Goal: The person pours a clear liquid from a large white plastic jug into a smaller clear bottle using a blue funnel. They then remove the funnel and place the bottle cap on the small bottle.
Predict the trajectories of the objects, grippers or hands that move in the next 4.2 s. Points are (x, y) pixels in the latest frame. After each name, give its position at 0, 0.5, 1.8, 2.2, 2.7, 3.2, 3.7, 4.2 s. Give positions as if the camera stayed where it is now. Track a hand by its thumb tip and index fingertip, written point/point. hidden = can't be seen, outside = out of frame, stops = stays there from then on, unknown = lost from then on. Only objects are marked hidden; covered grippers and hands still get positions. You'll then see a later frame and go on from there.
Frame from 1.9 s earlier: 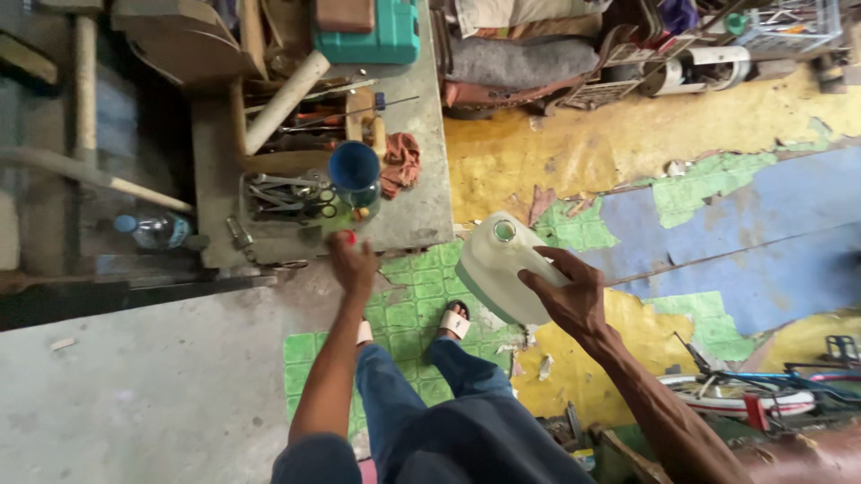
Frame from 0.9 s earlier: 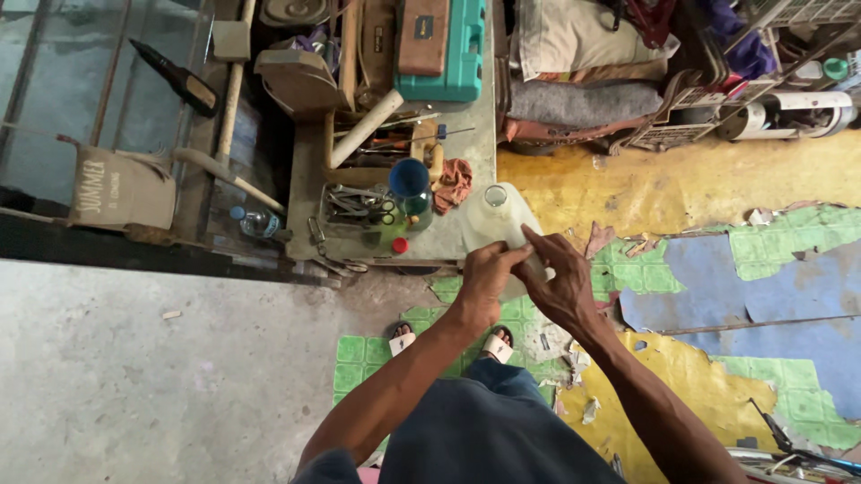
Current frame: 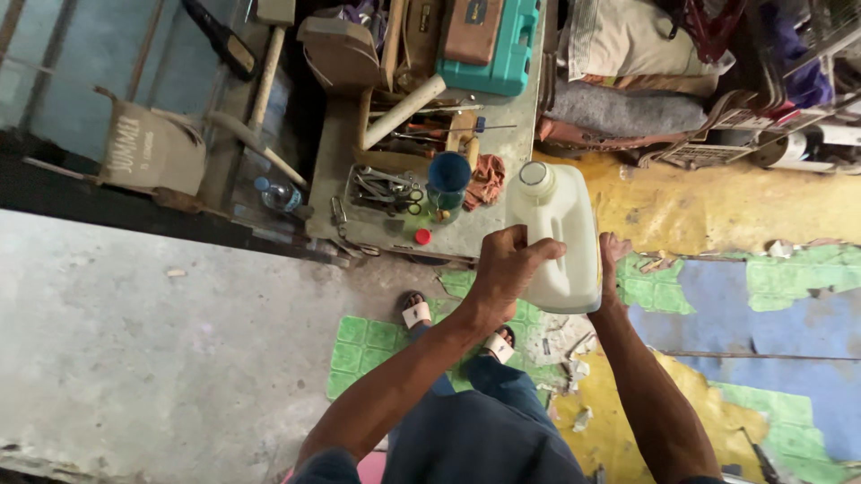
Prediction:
large white plastic jug: (554, 235) (553, 227) (555, 227) (560, 224) (562, 221) (565, 219) stops
left hand: (560, 249)/(559, 243) (519, 221)/(519, 218) (504, 220)/(505, 216) (503, 216)/(505, 214) (505, 213)/(504, 214) stops
right hand: (610, 236)/(573, 228) (619, 224)/(586, 218) (625, 216)/(594, 212) (632, 211)/(600, 209) (637, 207)/(605, 203) (640, 202)/(608, 201) stops

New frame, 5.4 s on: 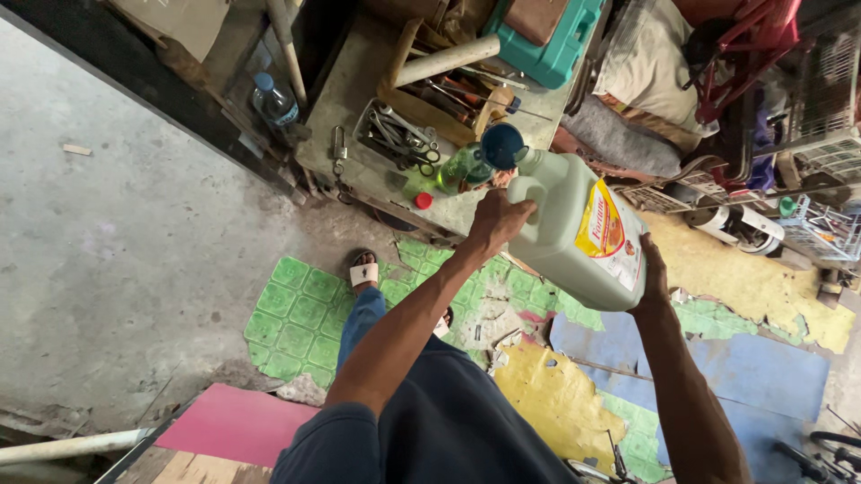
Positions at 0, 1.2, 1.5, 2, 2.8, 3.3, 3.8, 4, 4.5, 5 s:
large white plastic jug: (579, 230) (525, 211) (512, 204) (519, 175) (527, 173) (523, 190) stops
blue funnel: (502, 145) (502, 145) (502, 145) (502, 145) (502, 145) (502, 145) (500, 138) (501, 136) (512, 131) (526, 125)
green-tinted glass bottle: (468, 167) (468, 167) (468, 167) (468, 167) (468, 167) (468, 167) (468, 167) (468, 160) (474, 155) (482, 154)
left hand: (532, 204)/(525, 206) (564, 239)/(543, 224) (549, 225)/(531, 214) (555, 193)/(538, 179) (563, 209)/(536, 183) (534, 222)/(517, 201) (469, 180)/(450, 161) (469, 173)/(454, 159) (459, 160)/(448, 154) (476, 151)/(470, 136)
right hand: (648, 236)/(614, 224) (541, 237)/(519, 225) (567, 219)/(534, 219) (583, 189)/(555, 181) (571, 168)/(590, 152) (502, 180)/(518, 115) (494, 175)/(511, 115) (496, 172)/(512, 118) (504, 166)/(523, 112) (514, 161)/(540, 104)

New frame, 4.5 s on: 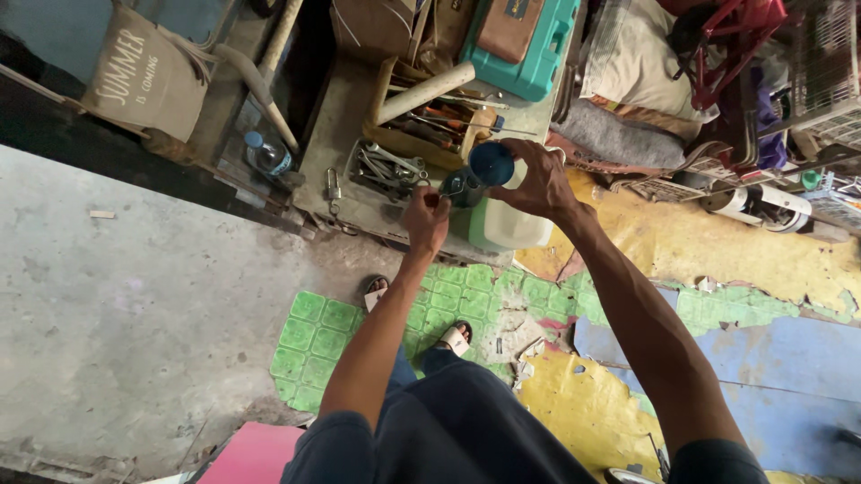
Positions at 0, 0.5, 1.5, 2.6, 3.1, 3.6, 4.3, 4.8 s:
blue funnel: (491, 164) (503, 157) (573, 152) stops
left hand: (448, 192)/(438, 188) (463, 182)/(456, 168) (468, 198)/(494, 174) (467, 186)/(483, 170) (470, 186)/(484, 174) (474, 181)/(483, 170) (475, 174)/(476, 174) (451, 195)/(456, 163)
right hand: (491, 195)/(502, 141) (499, 190)/(516, 133) (562, 184)/(601, 124) (483, 171)/(468, 176) (481, 174)/(468, 176) (483, 172)/(468, 176) (481, 171)/(471, 173) (450, 184)/(482, 167)

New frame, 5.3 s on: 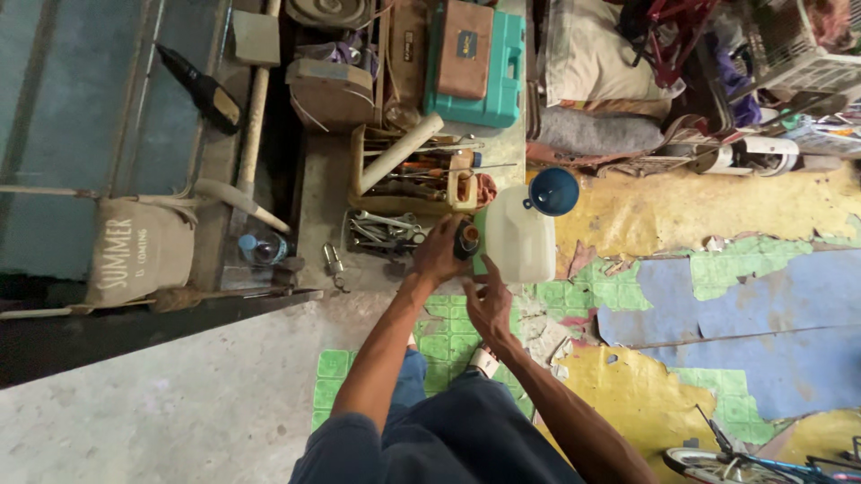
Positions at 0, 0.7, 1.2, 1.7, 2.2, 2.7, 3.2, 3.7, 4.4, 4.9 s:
green-tinted glass bottle: (464, 242) (398, 224) (311, 146) (314, 125) (323, 119) (327, 130) stops
clear plastic water bottle: (265, 247) (265, 247) (265, 247) (265, 247) (265, 247) (265, 247) (265, 247) (266, 252) (265, 253) (282, 260)
light blue bottle cap: (248, 242) (248, 242) (248, 242) (248, 242) (248, 242) (248, 242) hidden hidden hidden (271, 280)
left hand: (472, 260)/(462, 215) (419, 244)/(386, 205) (337, 159)/(287, 123) (339, 137)/(300, 108) (348, 129)/(302, 96) (332, 187)/(316, 168) (270, 245)/(233, 232) (267, 255)/(233, 235) (278, 266)/(259, 253) (284, 288)/(265, 268)
right hand: (466, 280)/(487, 251) (526, 277)/(541, 268) (531, 269)/(559, 260) (530, 274)/(556, 261) (531, 274)/(554, 262) (532, 272)/(555, 261) (530, 269)/(553, 258) (529, 274)/(552, 262) (433, 251)/(440, 242) (395, 225)/(395, 211)

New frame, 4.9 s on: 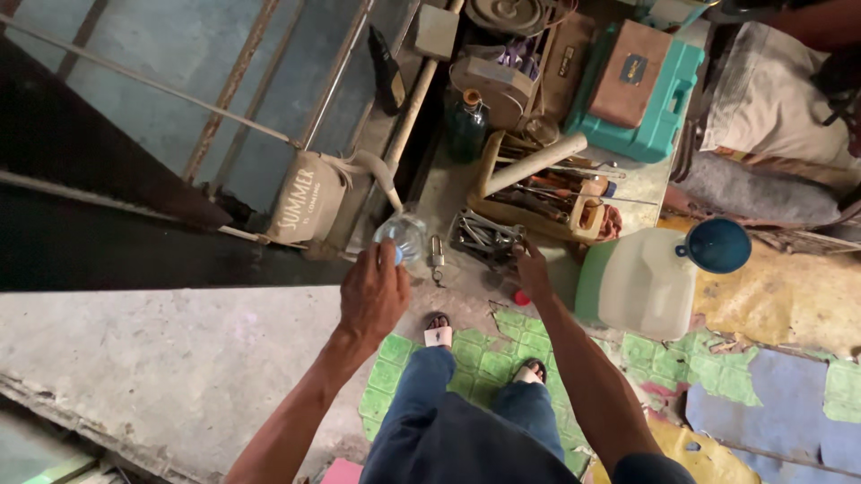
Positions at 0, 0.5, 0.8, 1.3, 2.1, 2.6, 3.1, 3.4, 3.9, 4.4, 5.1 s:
red jug cap: (521, 297) (521, 297) (521, 297) (521, 297) (521, 297) (521, 297) (531, 302) (544, 297) stops
clear plastic water bottle: (401, 239) (486, 242) (558, 244) (570, 249) (550, 280) (540, 286) (540, 286) (538, 283) (538, 282) (530, 288) (577, 277)
light blue bottle cap: (394, 254) (472, 247) (556, 241) (577, 245) (556, 280) (545, 278) (547, 280) (544, 277) (549, 282) hidden hidden
left hand: (402, 265)/(391, 242) (476, 262)/(469, 232) (556, 257)/(556, 230) (573, 257)/(576, 226) (539, 286)/(547, 256) (545, 294)/(541, 264) (546, 293)/(543, 263) (543, 293)/(539, 263) (543, 293)/(538, 258) (548, 298)/(535, 254) (576, 315)/(567, 242)
right hand: (509, 233)/(510, 220) (520, 252)/(520, 243) (593, 290)/(584, 279) (582, 255)/(591, 232) (550, 285)/(551, 259) (532, 315)/(546, 294) (528, 306)/(535, 292) (541, 303)/(541, 292) (539, 284)/(543, 258) (554, 307)/(536, 289) (557, 322)/(558, 297)

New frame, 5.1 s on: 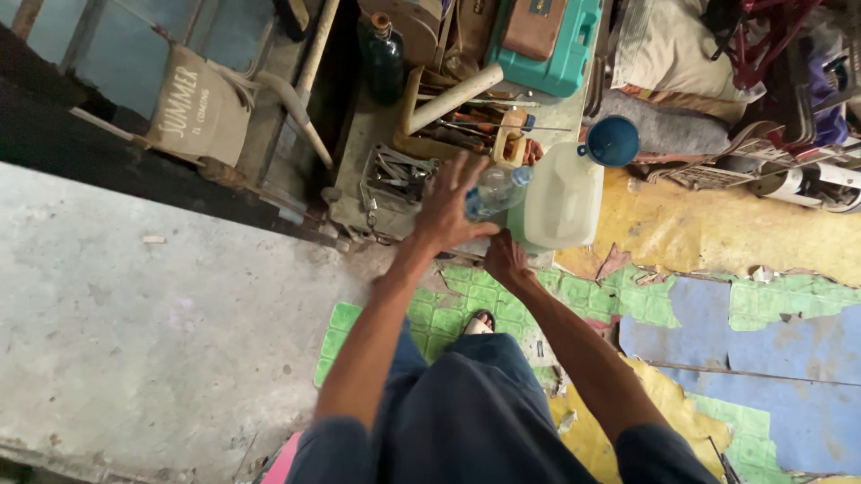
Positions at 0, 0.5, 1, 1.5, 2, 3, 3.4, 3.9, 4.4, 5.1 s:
blue funnel: (612, 141) (612, 141) (612, 141) (612, 141) (612, 141) (612, 141) (613, 143) (581, 134) (545, 139) (539, 142)
clear plastic water bottle: (494, 194) (476, 141) (490, 165) (501, 168) (503, 171) (510, 167) stops
left hand: (496, 232)/(481, 159) (494, 166)/(464, 115) (499, 186)/(479, 139) (496, 192)/(494, 140) (506, 202)/(491, 131) (518, 195)/(510, 130) (520, 200)/(511, 128) (528, 194)/(519, 125) (533, 187)/(525, 127) (519, 198)/(510, 133)
right hand: (485, 249)/(484, 225) (484, 233)/(479, 217) (479, 229)/(497, 202) (474, 186)/(518, 160) (469, 186)/(511, 160) (491, 233)/(498, 224) (579, 174)/(636, 120) (556, 165)/(592, 110) (531, 173)/(568, 113) (609, 188)/(610, 187)

